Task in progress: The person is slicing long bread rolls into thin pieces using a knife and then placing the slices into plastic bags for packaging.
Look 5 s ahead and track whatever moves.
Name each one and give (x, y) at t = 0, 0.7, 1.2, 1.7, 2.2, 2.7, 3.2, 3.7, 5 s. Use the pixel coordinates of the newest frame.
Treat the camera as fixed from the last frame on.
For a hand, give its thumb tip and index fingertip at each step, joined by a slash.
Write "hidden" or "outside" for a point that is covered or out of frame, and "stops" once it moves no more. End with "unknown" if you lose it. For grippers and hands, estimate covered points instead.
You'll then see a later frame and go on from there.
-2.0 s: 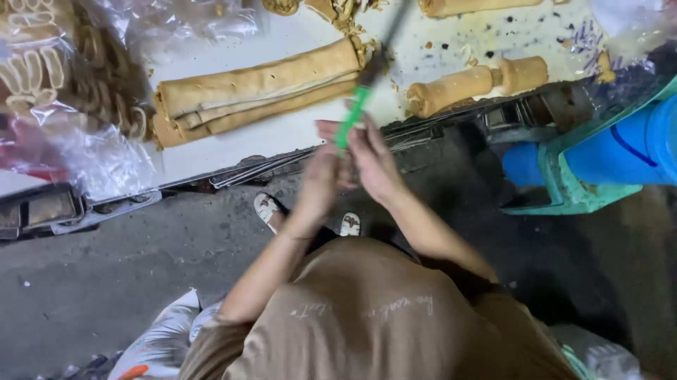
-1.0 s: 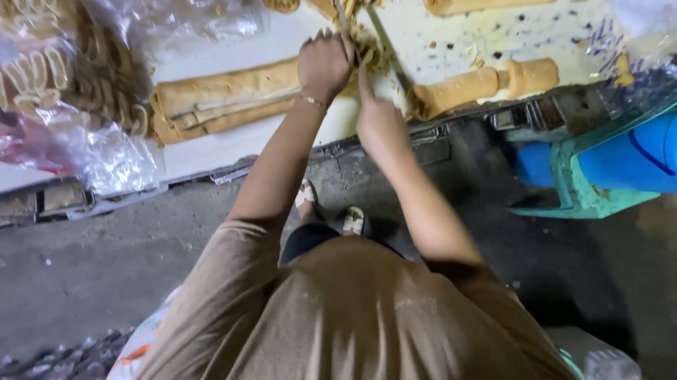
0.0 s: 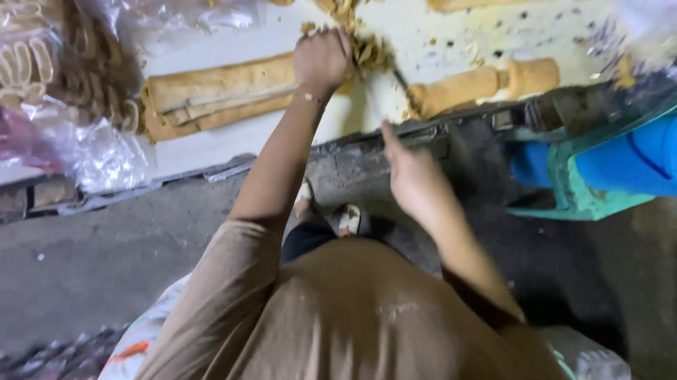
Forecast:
green-handled knife: (374, 108) (356, 76) (367, 113) (360, 109) (351, 88) (350, 87) (391, 64) (490, 122) (497, 130)
stack of long bread rolls: (243, 93) (245, 92) (243, 92) (247, 94) (247, 94) (248, 94) (248, 92) (288, 51) (288, 51)
handful of bread scraps: (370, 51) (370, 51) (370, 51) (370, 51) (370, 51) (370, 51) (370, 51) (400, 95) outside
left hand: (343, 29)/(337, 48) (344, 31)/(336, 55) (345, 31)/(338, 56) (347, 35)/(339, 60) (349, 38)/(337, 60) (344, 34)/(336, 60) (344, 36)/(336, 50) (390, 94)/(395, 92) (379, 7)/outside
right hand: (396, 158)/(384, 122) (379, 132)/(364, 84) (383, 163)/(379, 131) (370, 152)/(365, 112) (357, 124)/(351, 111) (356, 127)/(355, 97) (395, 110)/(396, 75) (469, 172)/(485, 153) (502, 183)/(506, 157)

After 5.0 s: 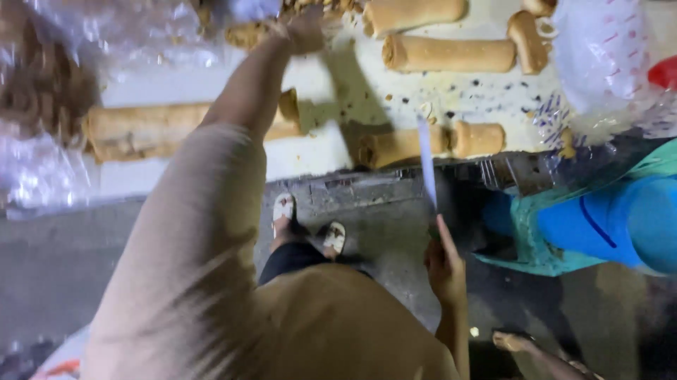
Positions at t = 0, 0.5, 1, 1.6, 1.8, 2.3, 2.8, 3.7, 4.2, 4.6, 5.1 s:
green-handled knife: (432, 192) (352, 168) (289, 142) (278, 137) (277, 135) (273, 137) (254, 105) (270, 140) (282, 164) (281, 161) (279, 136)
stack of long bread rolls: (190, 129) (188, 141) (160, 127) (154, 120) (154, 120) (166, 125) (150, 131) (161, 144) (160, 141) stops
handful of bread scraps: (330, 23) (315, 25) (300, 27) (300, 27) (300, 27) (300, 27) (300, 27) hidden hidden hidden hidden
bread roll end piece: hidden hidden hidden (269, 59) (270, 46) (256, 54) stops
left hand: (332, 66)/(323, 52) (282, 84)/(271, 111) (274, 85)/(272, 111) (268, 79)/(269, 85) (275, 75)/(273, 51) (272, 93)/(272, 106) (274, 94)/(271, 108) (296, 100)/(269, 113) stops
right hand: (433, 244)/(438, 219) (374, 222)/(371, 190) (306, 205)/(302, 167) (285, 193)/(288, 158) (283, 192)/(289, 155) (282, 192)/(287, 157) (275, 163)/(265, 113) (283, 164)/(281, 144) (296, 196)/(295, 169) (293, 193)/(293, 166) (294, 174)/(285, 140)

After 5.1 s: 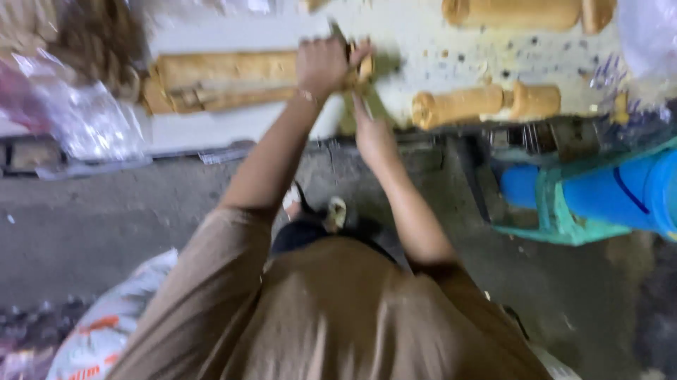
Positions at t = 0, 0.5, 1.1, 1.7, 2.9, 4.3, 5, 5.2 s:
green-handled knife: (353, 89) (352, 89) (364, 147) (359, 109) (350, 104) (338, 98) (347, 118) (323, 63)
stack of long bread rolls: (257, 79) (256, 76) (255, 80) (247, 82) (238, 86) (246, 85) (237, 85) (232, 89)
left hand: (376, 53)/(336, 66) (374, 45)/(338, 63) (350, 34)/(337, 63) (340, 39)/(329, 66) (366, 61)/(324, 52) (364, 53)/(324, 61) (328, 48)/(317, 72) (327, 51)/(316, 71)
right hand: (365, 130)/(358, 93) (362, 133)/(358, 104) (379, 201)/(375, 171) (366, 158)/(371, 121) (367, 133)/(359, 108) (348, 137)/(343, 103) (354, 168)/(359, 133) (330, 105)/(333, 68)

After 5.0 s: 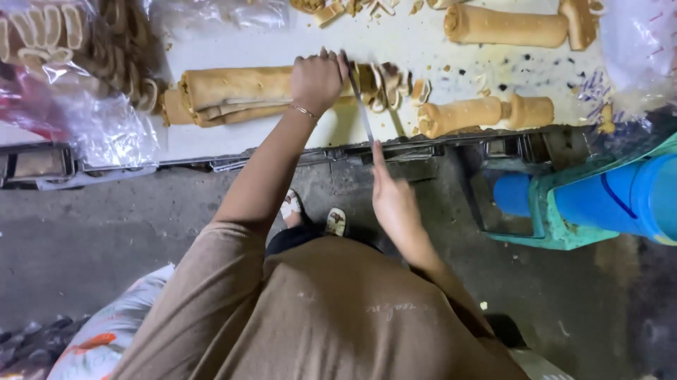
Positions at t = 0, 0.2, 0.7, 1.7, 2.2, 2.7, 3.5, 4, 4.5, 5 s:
green-handled knife: (366, 125) (345, 73) (352, 92) (345, 96) (346, 107) (350, 133) (335, 80) (336, 93) (352, 120) (346, 122)
left hand: (344, 60)/(331, 82) (343, 63)/(330, 81) (365, 73)/(328, 55) (365, 78)/(328, 65) (364, 71)/(327, 78) (363, 69)/(325, 73) (331, 60)/(320, 70) (354, 74)/(318, 53) (357, 75)/(320, 74) (355, 77)/(318, 71)
right hand: (373, 172)/(378, 139) (352, 112)/(354, 78) (369, 122)/(356, 97) (358, 132)/(349, 104) (357, 143)/(352, 114) (358, 169)/(356, 138) (350, 128)/(346, 91) (353, 120)/(338, 87) (363, 141)/(352, 118) (359, 154)/(353, 125)

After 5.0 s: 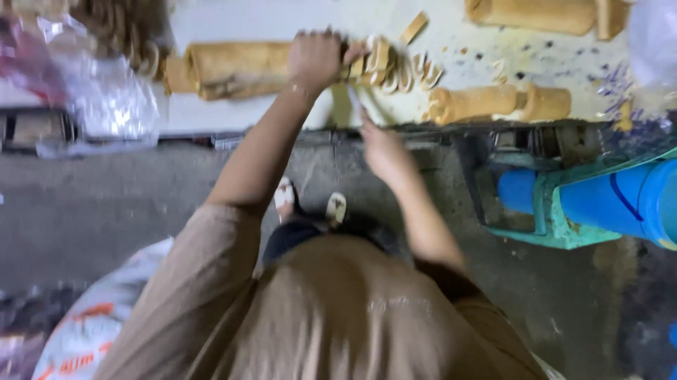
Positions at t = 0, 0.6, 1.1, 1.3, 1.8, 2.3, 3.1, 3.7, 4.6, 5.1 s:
green-handled knife: (355, 101) (351, 104) (348, 113) (370, 163) (366, 85) (456, 28) (449, 29) (449, 29) (462, 31) (419, 77)
stack of long bread rolls: (260, 69) (263, 70) (260, 65) (259, 62) (256, 66) (257, 64) (263, 53) (257, 41) (258, 46) (262, 53)
left hand: (368, 54)/(330, 46) (369, 51)/(327, 59) (367, 48)/(329, 56) (357, 41)/(331, 46) (337, 32)/(321, 62) (339, 34)/(320, 61) (206, 59)/(212, 56) (165, 24)/(169, 11) (300, 12)/(284, 41) (268, 80)/(263, 23)
right hand: (367, 136)/(362, 105) (359, 133)/(355, 99) (358, 158)/(355, 124) (386, 207)/(387, 178) (362, 145)/(375, 112) (419, 69)/(431, 48) (310, 75)/(322, 28) (303, 66)/(320, 28) (450, 72)/(477, 50) (416, 129)/(423, 117)

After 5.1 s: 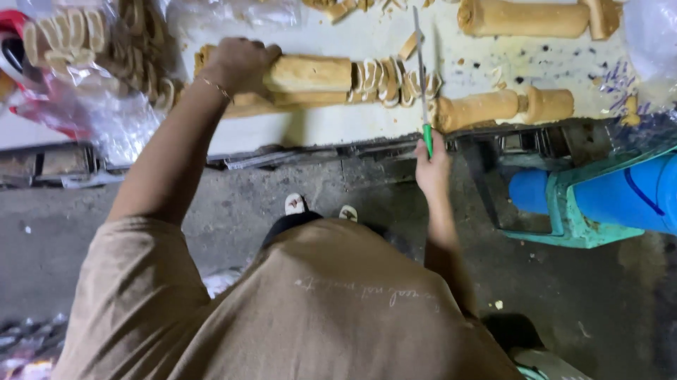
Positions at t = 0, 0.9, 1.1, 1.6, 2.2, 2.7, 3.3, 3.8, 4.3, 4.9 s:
green-handled knife: (423, 93) (351, 103) (349, 108) (358, 122) (341, 88) (356, 127) (343, 111) (335, 93) (366, 131) (332, 96)
left hand: (279, 107)/(273, 55) (339, 48)/(324, 78) (339, 50)/(325, 79) (339, 53)/(328, 79) (361, 65)/(322, 78) (364, 64)/(322, 80) (364, 63)/(324, 83) (364, 65)/(324, 84) (326, 53)/(313, 76) (326, 55)/(316, 76)
right hand: (424, 143)/(430, 130) (357, 159)/(367, 127) (352, 164)/(361, 132) (373, 156)/(369, 127) (355, 113)/(348, 94) (367, 155)/(365, 131) (349, 144)/(349, 114) (348, 140)/(339, 111) (377, 199)/(382, 170) (348, 130)/(345, 100)

